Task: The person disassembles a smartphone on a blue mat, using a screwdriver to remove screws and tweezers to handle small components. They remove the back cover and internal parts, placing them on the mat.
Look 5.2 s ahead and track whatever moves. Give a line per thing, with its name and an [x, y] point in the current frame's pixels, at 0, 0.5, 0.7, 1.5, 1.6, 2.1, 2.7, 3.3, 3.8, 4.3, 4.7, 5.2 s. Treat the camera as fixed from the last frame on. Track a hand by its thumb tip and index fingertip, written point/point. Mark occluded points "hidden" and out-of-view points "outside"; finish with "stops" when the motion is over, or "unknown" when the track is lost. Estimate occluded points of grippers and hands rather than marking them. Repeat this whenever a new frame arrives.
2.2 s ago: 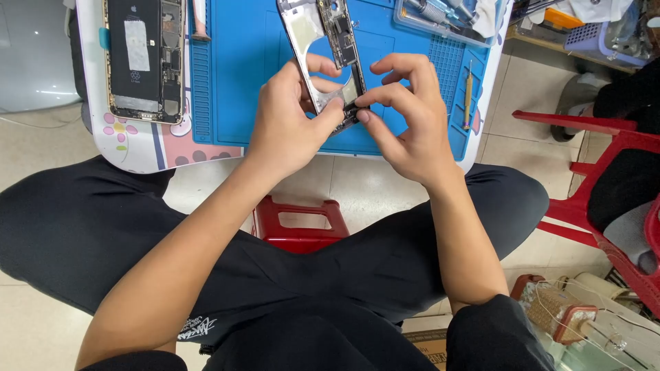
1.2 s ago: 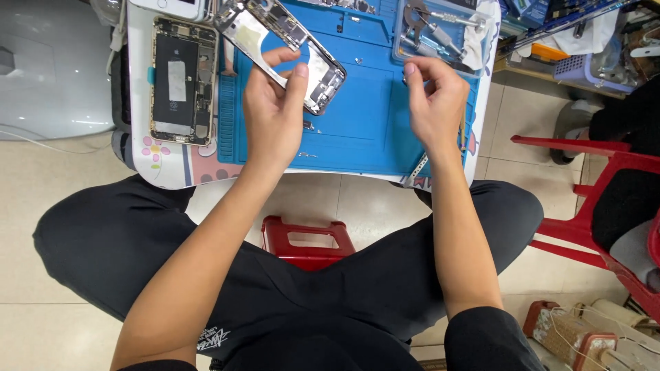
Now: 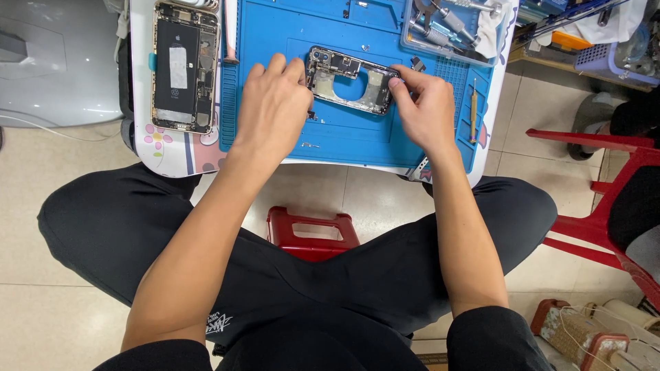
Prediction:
small black phone component: hidden [327, 65] [332, 60] [370, 121] [370, 122] [389, 92] [374, 97] [371, 100] hidden hidden hidden hidden
left hand: [283, 103]/[295, 109] [323, 72]/[327, 43] [333, 68]/[338, 49] [358, 128]/[364, 122] [359, 129]/[365, 123] [348, 106]/[353, 95] [356, 118]/[356, 115] [358, 112]/[359, 112] [357, 110]/[366, 110] stops
right hand: [395, 80]/[389, 67] [382, 83]/[379, 77] [392, 73]/[389, 65] [374, 121]/[370, 115] [376, 124]/[372, 115] [396, 86]/[396, 90] [384, 100]/[380, 91] [379, 101]/[375, 97] [380, 95]/[374, 93] [394, 92]/[391, 92] [387, 98]/[384, 95] [382, 98]/[383, 100]

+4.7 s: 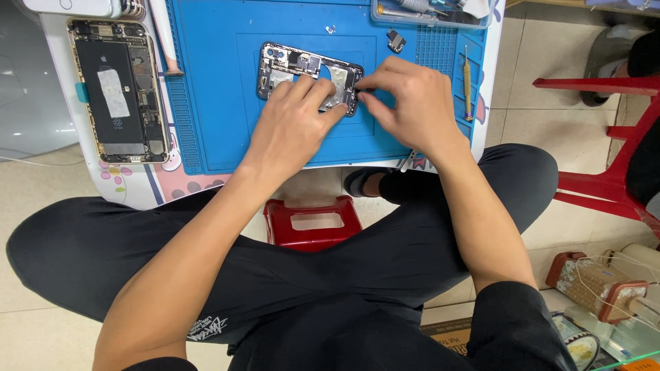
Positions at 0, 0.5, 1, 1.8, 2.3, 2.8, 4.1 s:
left hand: [330, 106]/[339, 104] [330, 107]/[341, 102] [328, 104]/[341, 102] [331, 106]/[334, 109] [336, 108]/[339, 101] [335, 113]/[332, 104] [351, 118]/[333, 106]
right hand: [363, 90]/[359, 86] [357, 90]/[359, 91] [359, 84]/[356, 86] [361, 80]/[362, 80] [361, 83]/[363, 88] [353, 76]/[356, 66] [348, 79]/[349, 77]

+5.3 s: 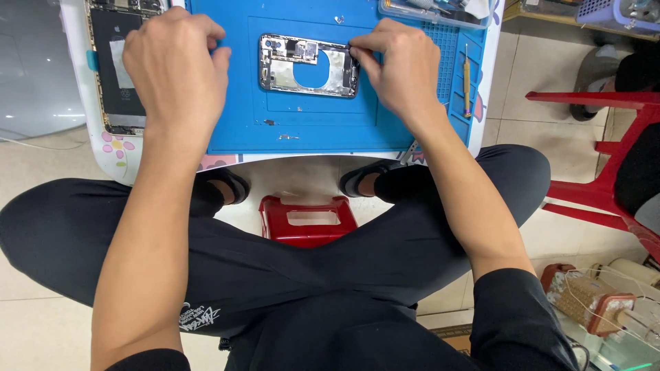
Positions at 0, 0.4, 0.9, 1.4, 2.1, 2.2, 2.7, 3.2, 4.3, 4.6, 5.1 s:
curved metal tweezers: [414, 147] [414, 147] [417, 130] [365, 155] [265, 173] [257, 168] [253, 165] [250, 165] [363, 123] [372, 113] [440, 117]
left hand: [226, 45]/[216, 31] [272, 36]/[261, 20] [265, 51]/[260, 34] [265, 54]/[261, 33] [272, 59]/[262, 40] [278, 60]/[266, 43] [281, 62]/[268, 50] [287, 68]/[275, 54] [331, 107]/[328, 110] [331, 108]/[329, 110] [335, 82]/[338, 85]
right hand: [357, 46]/[352, 44] [426, 49]/[418, 51] [431, 139]/[420, 124] [374, 148]/[372, 142] [270, 162]/[278, 154] [268, 152]/[268, 151] [268, 146]/[269, 146] [269, 146]/[269, 146] [368, 113]/[363, 116] [369, 108]/[364, 112] [429, 108]/[440, 99]

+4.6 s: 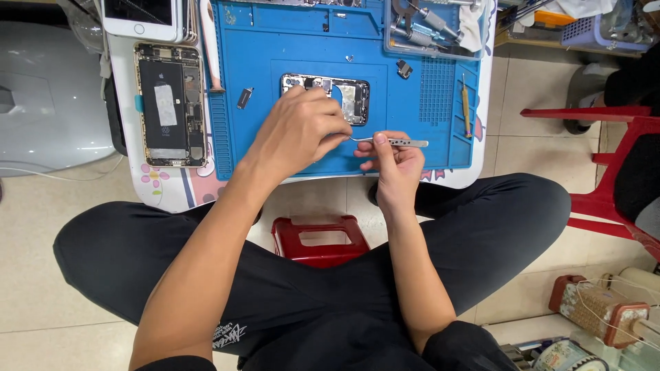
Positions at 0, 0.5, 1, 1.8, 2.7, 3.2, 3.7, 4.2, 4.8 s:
curved metal tweezers: [391, 141] [451, 142] [442, 134] stops
silver precision screwdriver: hidden hidden hidden [447, 21] [420, 96] [435, 95] [419, 108] [430, 100] [429, 101]
left hand: [346, 135]/[343, 136] [350, 113]/[353, 116] [344, 105]/[345, 107] [352, 106]/[347, 108] [342, 95]/[347, 96] [350, 97]/[345, 104] [350, 101]/[346, 104] stops
right hand: [378, 134]/[374, 136] [433, 131]/[442, 123] [415, 149]/[459, 115] [448, 23]/[458, 15] [405, 104]/[406, 98] [418, 106]/[419, 113] [402, 118]/[408, 120] [414, 109]/[415, 114] [411, 109]/[413, 114]

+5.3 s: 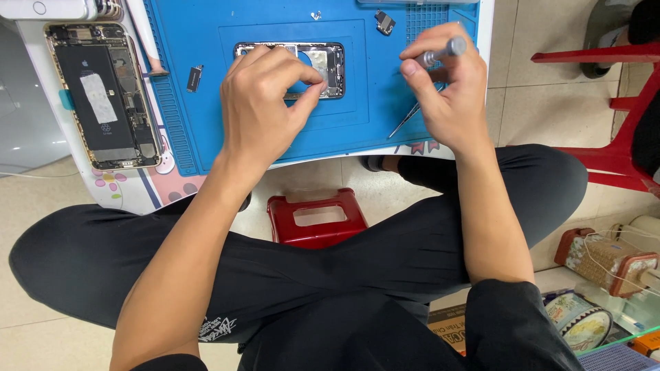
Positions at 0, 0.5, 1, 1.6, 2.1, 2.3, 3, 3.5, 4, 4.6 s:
silver precision screwdriver: [433, 57] [419, 79] [401, 88] [401, 94] [399, 91] [398, 89] [385, 82] [374, 84] [369, 87] [360, 89]
left hand: [321, 77]/[316, 83] [347, 102]/[337, 100] [340, 102]/[335, 101] [339, 105]/[338, 104] [341, 105]/[341, 104] [340, 104]/[342, 86] [329, 99]/[329, 87] [329, 93]/[330, 90] stops
right hand: [407, 59]/[405, 57] [397, 80]/[398, 74] [379, 90]/[379, 83] [375, 95]/[377, 89] [375, 92]/[376, 89] [373, 89]/[375, 85] [363, 81]/[362, 79] [350, 86]/[353, 83] [345, 87]/[348, 83] [335, 87]/[342, 89]

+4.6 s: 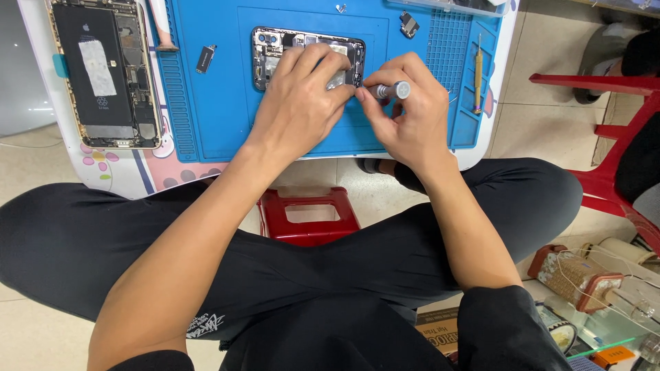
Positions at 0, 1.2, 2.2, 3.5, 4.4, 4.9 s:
silver precision screwdriver: [386, 91] hidden hidden [387, 91] [392, 92] [461, 12]
right hand: [360, 86]/[367, 88] [370, 68]/[371, 56] [381, 74]/[366, 64] [373, 92]/[384, 69] [374, 91]/[387, 69] [466, 17]/[474, 14]

